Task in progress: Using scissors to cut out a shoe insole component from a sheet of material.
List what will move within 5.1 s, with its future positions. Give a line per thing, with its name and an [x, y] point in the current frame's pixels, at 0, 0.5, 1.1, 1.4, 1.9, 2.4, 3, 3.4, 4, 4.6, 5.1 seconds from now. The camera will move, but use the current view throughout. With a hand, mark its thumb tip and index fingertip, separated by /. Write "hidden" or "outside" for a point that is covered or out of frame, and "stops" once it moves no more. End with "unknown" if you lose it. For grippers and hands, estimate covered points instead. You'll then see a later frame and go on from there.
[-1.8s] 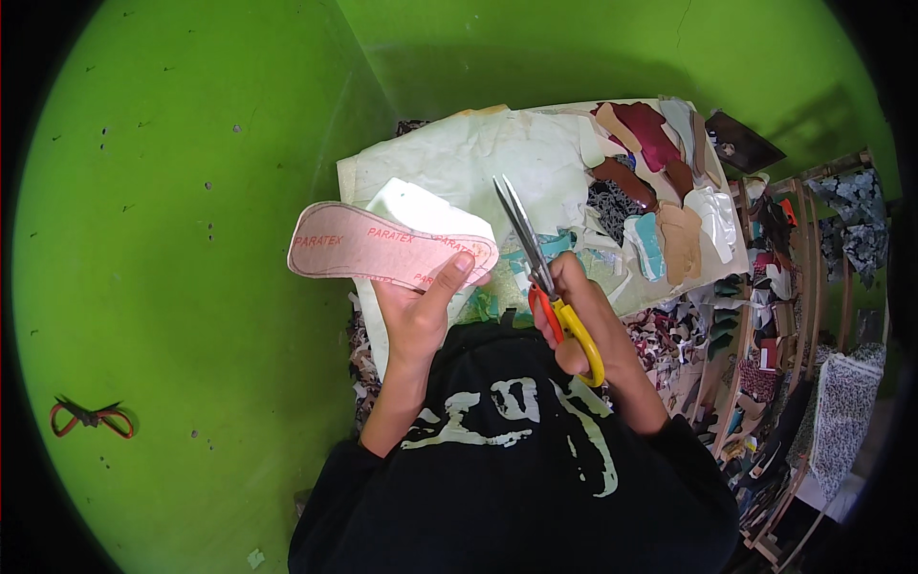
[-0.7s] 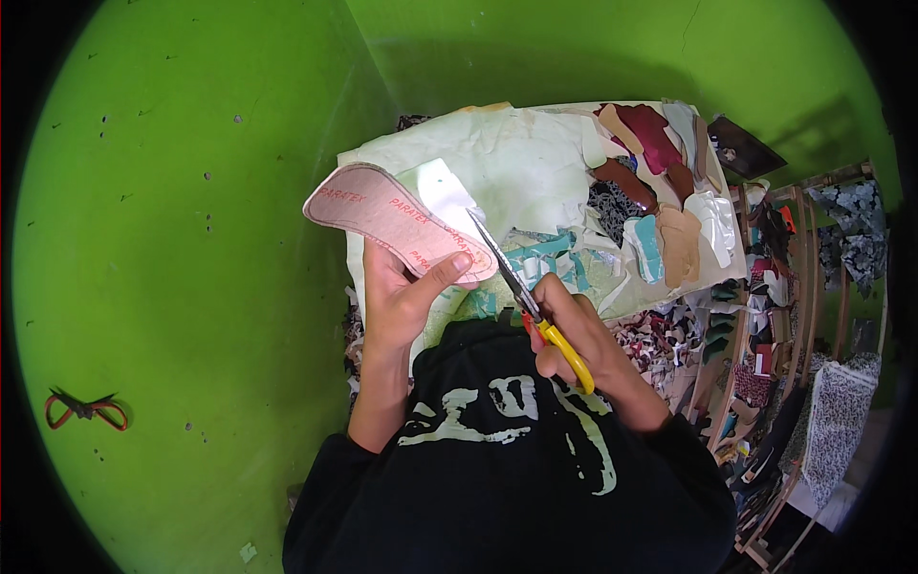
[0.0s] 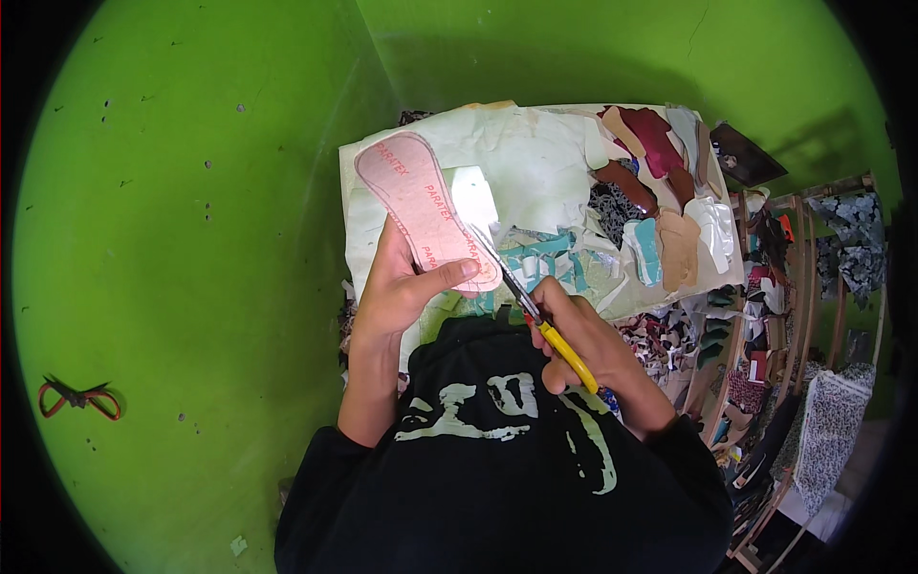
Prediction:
scissors with yellow and orange handles: [532, 311] [528, 314] [522, 306] [525, 307] [526, 316] [518, 320] [517, 313] [518, 318] [509, 319] [493, 276] [495, 276]
pink insole with white backing material: [429, 215] [439, 217] [459, 226] [461, 228] [463, 246] [465, 246] [457, 249] [461, 253] [444, 254] [462, 267] [460, 269]
left hand: [473, 265]/[444, 193] [475, 272]/[447, 186] [492, 282]/[464, 202] [496, 278]/[470, 210] [443, 203]/[457, 200] [450, 202]/[461, 199] [432, 211]/[439, 202] [441, 212]/[446, 205] [414, 214]/[423, 197] [438, 220]/[452, 204] [444, 224]/[454, 214]
right hand: [551, 360]/[547, 315] [538, 362]/[540, 321] [495, 351]/[524, 296] [499, 343]/[528, 297] [502, 352]/[531, 307] [492, 357]/[516, 308] [495, 350]/[505, 290] [490, 350]/[506, 287] [475, 369]/[505, 278] [474, 366]/[505, 280] [488, 345]/[508, 286]

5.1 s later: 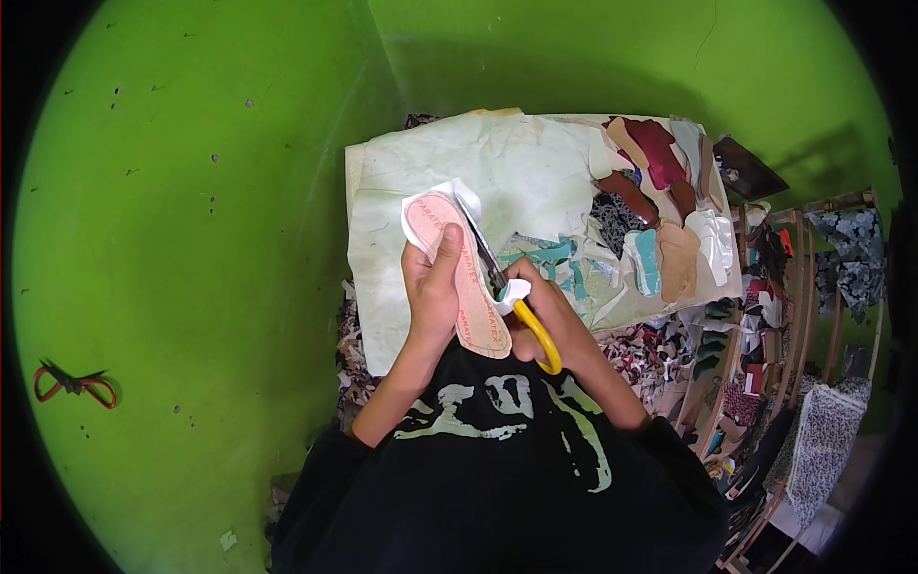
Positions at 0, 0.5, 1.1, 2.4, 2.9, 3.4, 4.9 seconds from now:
scissors with yellow and orange handles: [498, 281] [567, 262] [517, 272] [515, 301] [525, 331] [531, 345] [517, 377]
pink insole with white backing material: [463, 273] [454, 251] [464, 261] [454, 262] [464, 264] [468, 272] [450, 383]
left hand: [449, 228]/[459, 219] [426, 207]/[442, 199] [414, 207]/[467, 206] [444, 209]/[440, 198] [452, 215]/[443, 205] [447, 223]/[438, 207] [475, 340]/[481, 312]
right hand: [488, 348]/[510, 291] [525, 314]/[537, 244] [494, 308]/[494, 271] [506, 343]/[506, 306] [480, 355]/[503, 309] [481, 375]/[498, 297] [498, 445]/[519, 370]

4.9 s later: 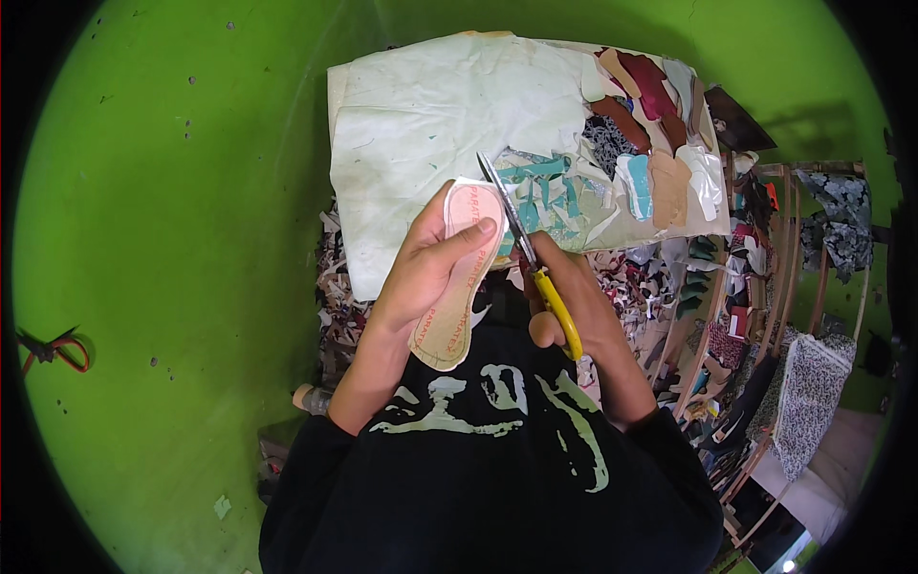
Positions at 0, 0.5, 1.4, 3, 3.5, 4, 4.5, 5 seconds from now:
scissors with yellow and orange handles: [535, 263] [538, 267] [571, 282] [599, 304] [589, 299] [596, 297] [573, 259] [574, 258]
pink insole with white backing material: [459, 273] [468, 272] [490, 304] [478, 351] [477, 348] [472, 347] [500, 301] [498, 272]
left hand: [489, 219]/[492, 193] [490, 211]/[481, 185] [525, 254]/[523, 224] [530, 322]/[541, 294] [531, 313]/[536, 293] [528, 308]/[534, 287] [531, 256]/[532, 231] [472, 226]/[471, 211]
right hand: [524, 335]/[531, 262] [524, 350]/[529, 260] [538, 363]/[567, 254] [592, 389]/[618, 281] [588, 387]/[602, 280] [596, 393]/[602, 273] [526, 335]/[545, 244] [542, 317]/[552, 252]

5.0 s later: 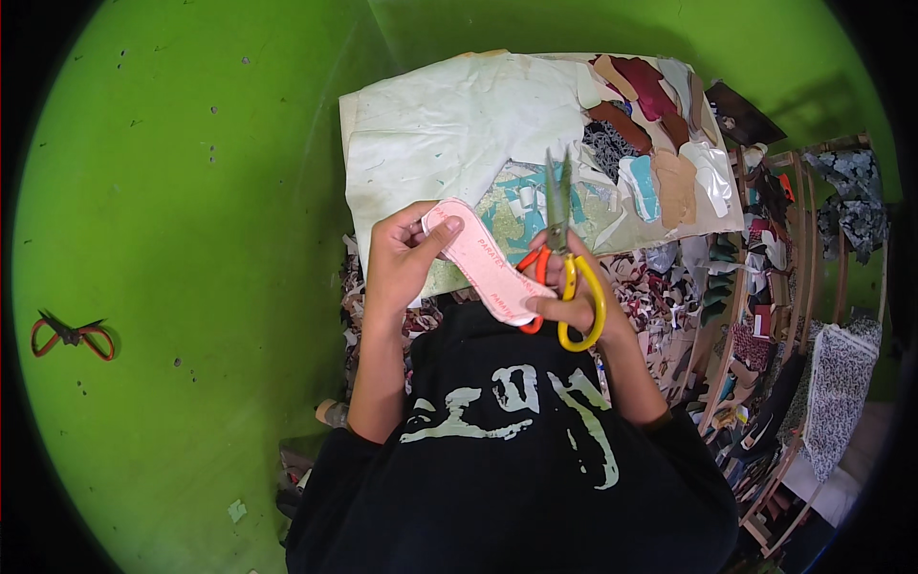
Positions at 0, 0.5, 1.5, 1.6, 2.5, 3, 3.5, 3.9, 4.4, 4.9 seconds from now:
scissors with yellow and orange handles: [558, 248] [595, 210] [565, 181] [564, 178] [585, 172] [590, 162] [587, 159] [580, 156] [552, 142] [523, 140]
pink insole with white backing material: [485, 265] [496, 257] [501, 245] [498, 245] [513, 242] [524, 240] [530, 234] [527, 230] [519, 251] [508, 255]
left hand: [457, 223]/[457, 211] [453, 253]/[447, 225] [490, 283]/[480, 225] [492, 282]/[482, 225] [495, 287]/[501, 249] [512, 291]/[525, 252] [524, 289]/[535, 271] [519, 278]/[537, 272] [524, 305]/[513, 231] [513, 311]/[496, 223]
right hand: [530, 307]/[537, 245] [561, 269]/[574, 204] [516, 213]/[538, 174] [518, 214]/[537, 172] [534, 209]/[555, 161] [540, 194]/[558, 150] [535, 181]/[560, 149] [531, 175]/[558, 146] [514, 190]/[528, 143] [501, 204]/[500, 152]

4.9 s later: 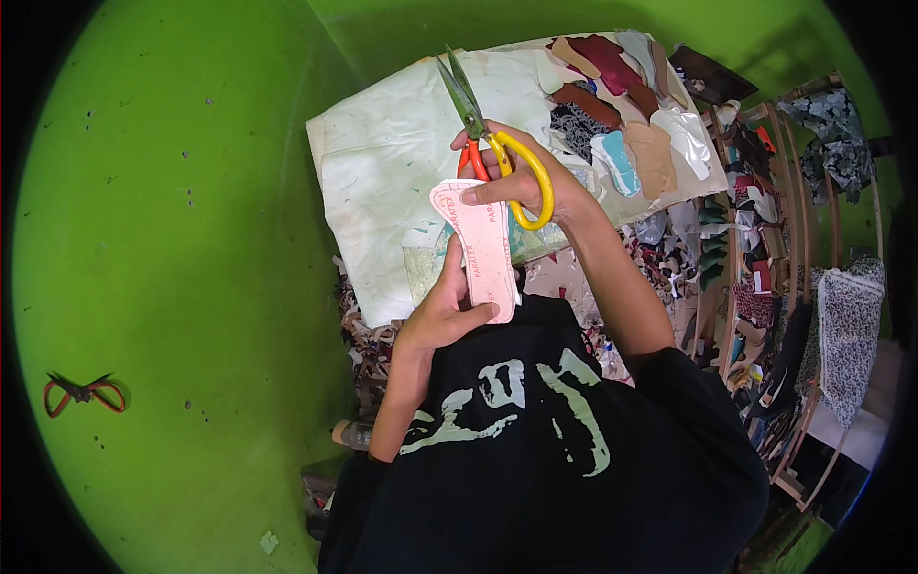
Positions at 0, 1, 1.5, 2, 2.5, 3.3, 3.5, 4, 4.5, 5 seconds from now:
scissors with yellow and orange handles: [479, 135] [437, 72] [425, 55] [426, 56] [430, 50] [383, 79] [367, 96] [454, 147] [442, 229] [488, 226]
pink insole with white backing material: [483, 251] [452, 180] [439, 153] [436, 154] [437, 151] [432, 166] [431, 174] [338, 188] [347, 233] [354, 269]
left hand: [498, 306]/[469, 221] [474, 238]/[430, 155] [465, 207]/[428, 137] [460, 203]/[426, 139] [459, 199]/[422, 133] [464, 207]/[480, 183] [464, 208]/[470, 184] [394, 158]/[370, 156] [382, 187]/[360, 199] [395, 229]/[373, 233]
right hand: [467, 202]/[459, 151] [427, 136]/[416, 88] [412, 106]/[409, 71] [409, 104]/[411, 72] [409, 97]/[413, 66] [387, 127]/[374, 96] [378, 145]/[359, 118] [446, 159]/[434, 154] [441, 273]/[438, 225] [452, 269]/[471, 224]

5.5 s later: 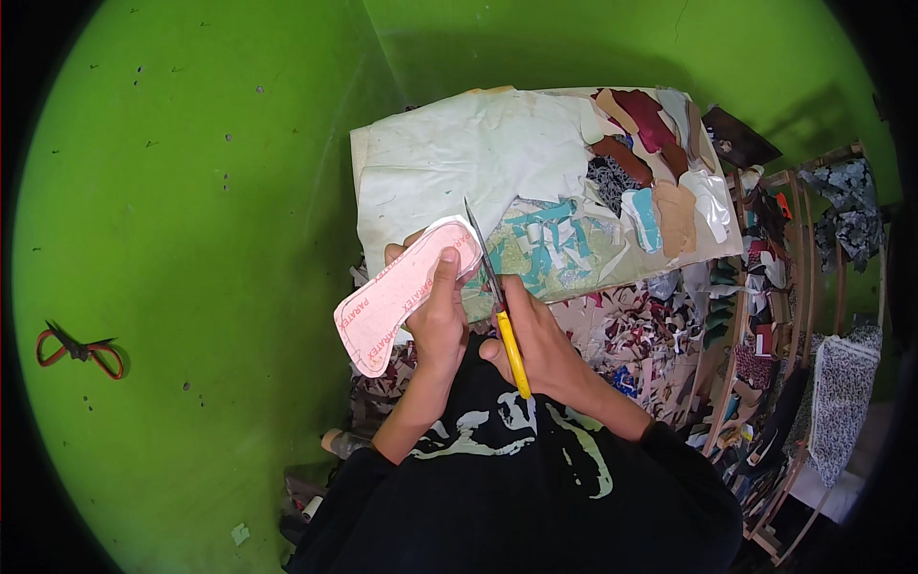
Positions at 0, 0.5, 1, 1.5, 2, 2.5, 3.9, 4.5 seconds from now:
scissors with yellow and orange handles: [499, 303] [503, 293] [509, 297] [521, 306] [539, 304] [557, 310] [574, 327] [570, 286]
pink insole with white backing material: [404, 290] [402, 282] [400, 278] [405, 283] [411, 274] [426, 259] [450, 274] [450, 267]
left hand: [448, 251]/[426, 253] [448, 244]/[422, 242] [449, 244]/[425, 244] [455, 253]/[432, 245] [466, 261]/[445, 241] [488, 275]/[473, 250] [510, 315]/[510, 292] [507, 301]/[478, 242]
right hand: [471, 350]/[499, 284] [491, 339]/[494, 296] [495, 342]/[506, 302] [502, 361]/[520, 308] [524, 371]/[533, 306] [534, 382]/[556, 291] [557, 407]/[568, 308] [540, 351]/[552, 286]

